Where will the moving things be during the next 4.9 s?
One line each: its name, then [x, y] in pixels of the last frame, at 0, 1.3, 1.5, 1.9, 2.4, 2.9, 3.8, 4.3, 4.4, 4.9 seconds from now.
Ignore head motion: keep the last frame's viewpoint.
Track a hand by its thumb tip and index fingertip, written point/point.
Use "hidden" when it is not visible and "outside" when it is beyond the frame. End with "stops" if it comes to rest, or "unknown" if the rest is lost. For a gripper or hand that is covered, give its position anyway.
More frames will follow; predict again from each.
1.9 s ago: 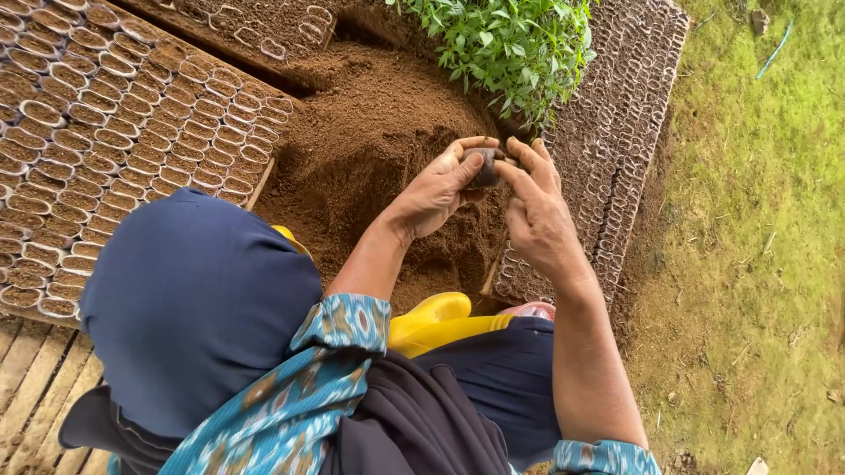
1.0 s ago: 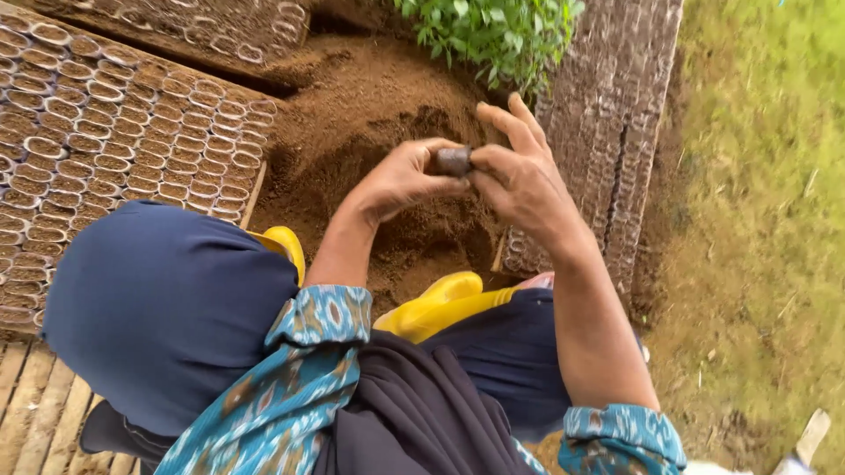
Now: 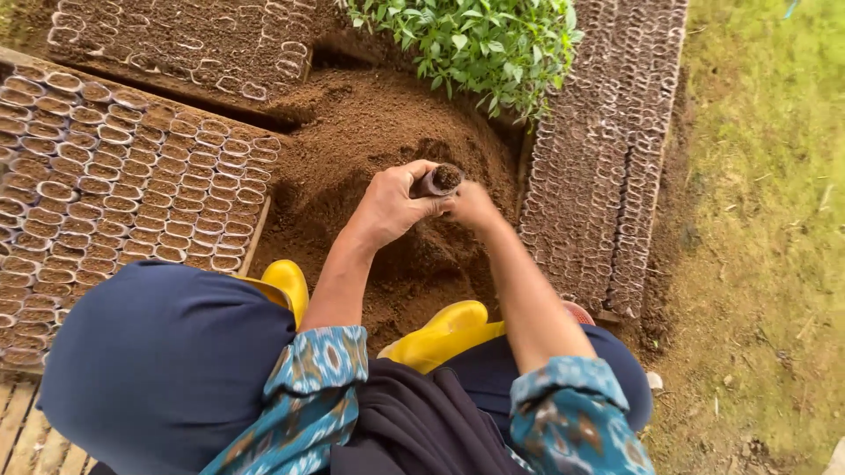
small soil-filled plastic seedling bag: [441, 181] [455, 198] [458, 199] [454, 213] [463, 210] [456, 221] [472, 224] [472, 214] [465, 218] [448, 204]
left hand: [457, 201]/[452, 171] [476, 223]/[481, 191] [475, 226]/[482, 194] [478, 227]/[479, 207] [473, 232]/[480, 203] [475, 227]/[480, 215] [460, 211]/[486, 203] [468, 214]/[479, 201] [469, 214]/[481, 202] [458, 213]/[463, 206]
right hand: [438, 205]/[439, 205] [506, 222]/[454, 190] [514, 224]/[463, 183] [504, 230]/[450, 202] [510, 222]/[459, 182] [504, 232]/[445, 204] [488, 225]/[488, 221] [510, 224]/[470, 192] [507, 228]/[464, 196] [497, 213]/[449, 185]

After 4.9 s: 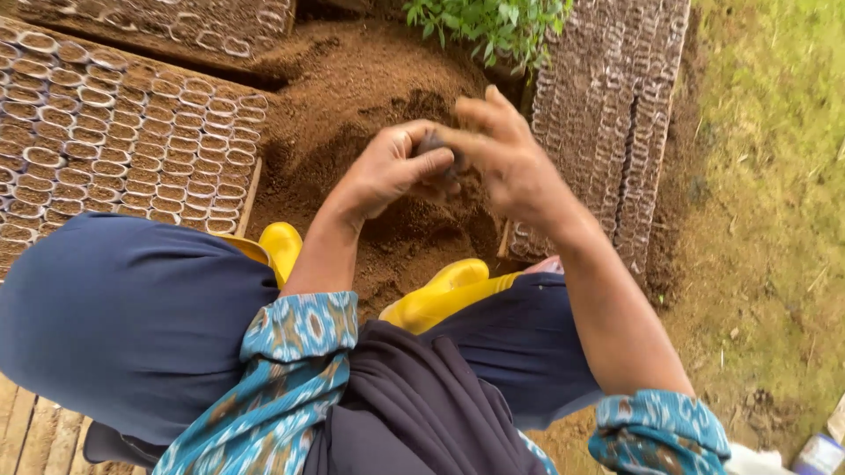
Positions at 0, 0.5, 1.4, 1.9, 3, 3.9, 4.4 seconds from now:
small soil-filled plastic seedling bag: [440, 150] [411, 123] [457, 167] [462, 168] [432, 144] [415, 127] [435, 148]
left hand: [449, 159]/[455, 151] [436, 138]/[430, 106] [471, 188]/[476, 163] [474, 191]/[478, 166] [458, 151]/[459, 130] [430, 139]/[427, 111] [448, 166]/[449, 137]
right hand: [491, 159]/[439, 129] [445, 189]/[449, 185] [528, 99]/[519, 87] [505, 133]/[493, 128] [481, 158]/[421, 116] [427, 186]/[427, 186] [455, 126]/[435, 114]

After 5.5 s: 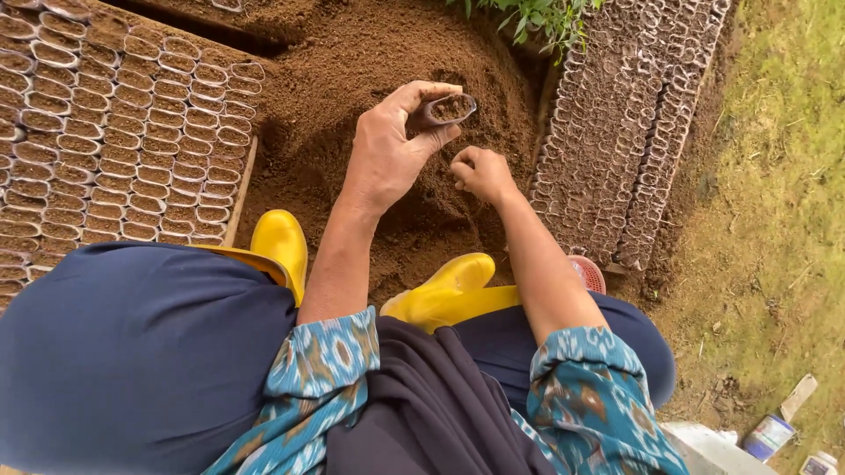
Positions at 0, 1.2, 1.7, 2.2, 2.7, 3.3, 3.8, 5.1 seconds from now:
small soil-filled plastic seedling bag: [444, 112] [439, 104] [438, 101] [428, 108] [436, 118] [456, 148] [467, 153] [464, 139]
left hand: [456, 131]/[460, 92] [456, 120]/[452, 82] [454, 119]/[450, 80] [446, 125]/[440, 88] [452, 140]/[451, 102] [474, 168]/[471, 133] [481, 173]/[480, 139] [475, 158]/[478, 127]
right hand: [453, 167]/[451, 169] [416, 253]/[442, 264] [438, 161]/[432, 161] [400, 227]/[391, 243] [477, 104]/[466, 115] [543, 117]/[530, 125] [555, 124]/[528, 115] [482, 145]/[472, 134]

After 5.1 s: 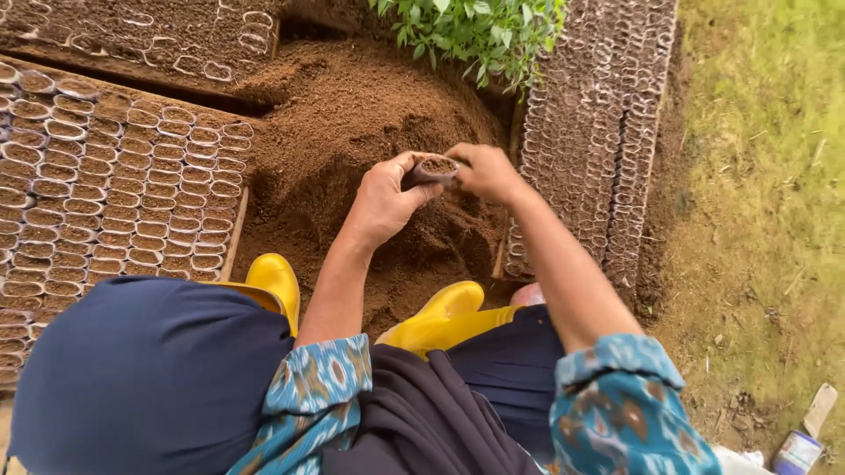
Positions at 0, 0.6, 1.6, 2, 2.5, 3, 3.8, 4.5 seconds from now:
small soil-filled plastic seedling bag: [430, 172] [457, 209] [453, 222] [458, 215] [452, 197] [466, 193] [455, 216] outside
left hand: [441, 188]/[442, 160] [471, 234]/[473, 192] [460, 218]/[462, 220] [470, 231]/[473, 200] [467, 219]/[466, 171] [468, 204]/[458, 142] [474, 217]/[473, 192] outside
right hand: [454, 177]/[444, 168] [535, 197]/[494, 160] [502, 234]/[433, 196] [507, 231]/[444, 193] [534, 196]/[504, 154] [490, 208]/[483, 185] [504, 229]/[444, 200] [601, 138]/[600, 94]

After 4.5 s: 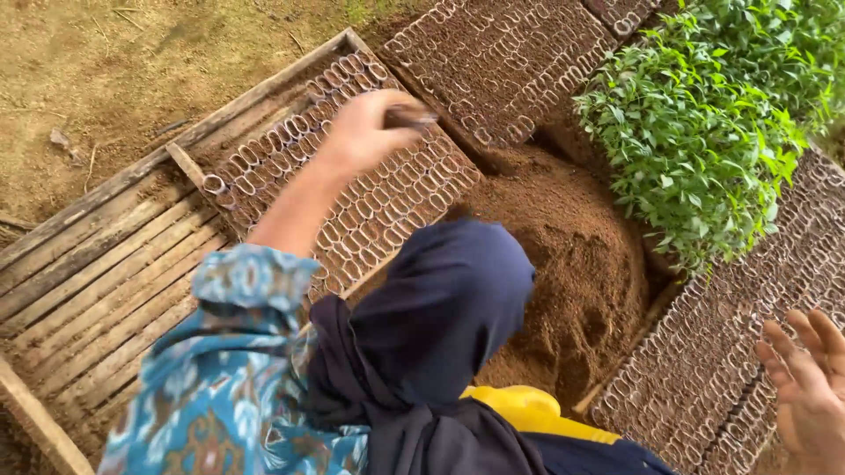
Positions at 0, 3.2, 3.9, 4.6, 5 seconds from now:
right hand: [793, 345]/[808, 313] outside outside outside outside

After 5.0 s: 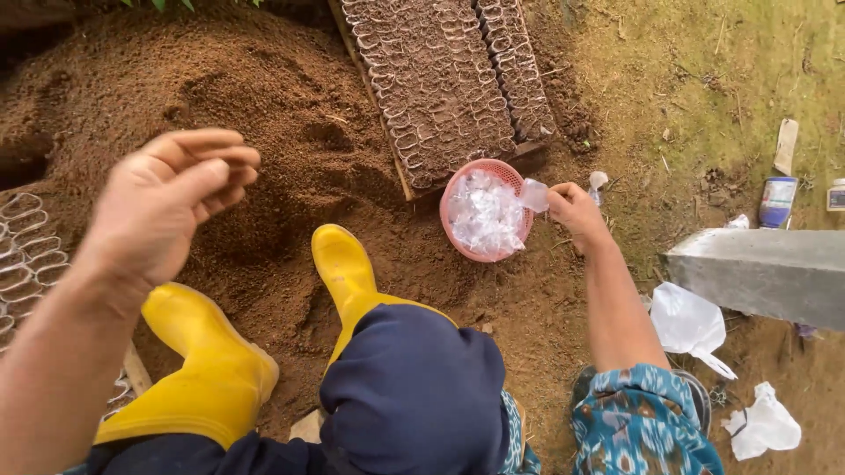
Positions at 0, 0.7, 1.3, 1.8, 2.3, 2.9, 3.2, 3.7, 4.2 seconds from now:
small empty clear plastic seedling bag: [533, 195] [293, 95] [223, 125] [224, 152] [235, 171] [226, 188] [221, 196] [169, 135] [237, 141]
left hand: [222, 170]/[233, 141] [227, 128]/[202, 89] [201, 144]/[162, 117] [220, 163]/[209, 155] [229, 194]/[232, 194] [247, 204]/[245, 214] [222, 199]/[226, 199] [162, 147]/[170, 149] [221, 149]/[235, 155]
right hand: [542, 201]/[545, 197] [293, 75]/[291, 75] [248, 118]/[246, 117] [253, 147]/[249, 143] [251, 165]/[218, 153] [243, 196]/[236, 190] [230, 177]/[209, 180] [219, 155]/[191, 132] [261, 95]/[256, 97]

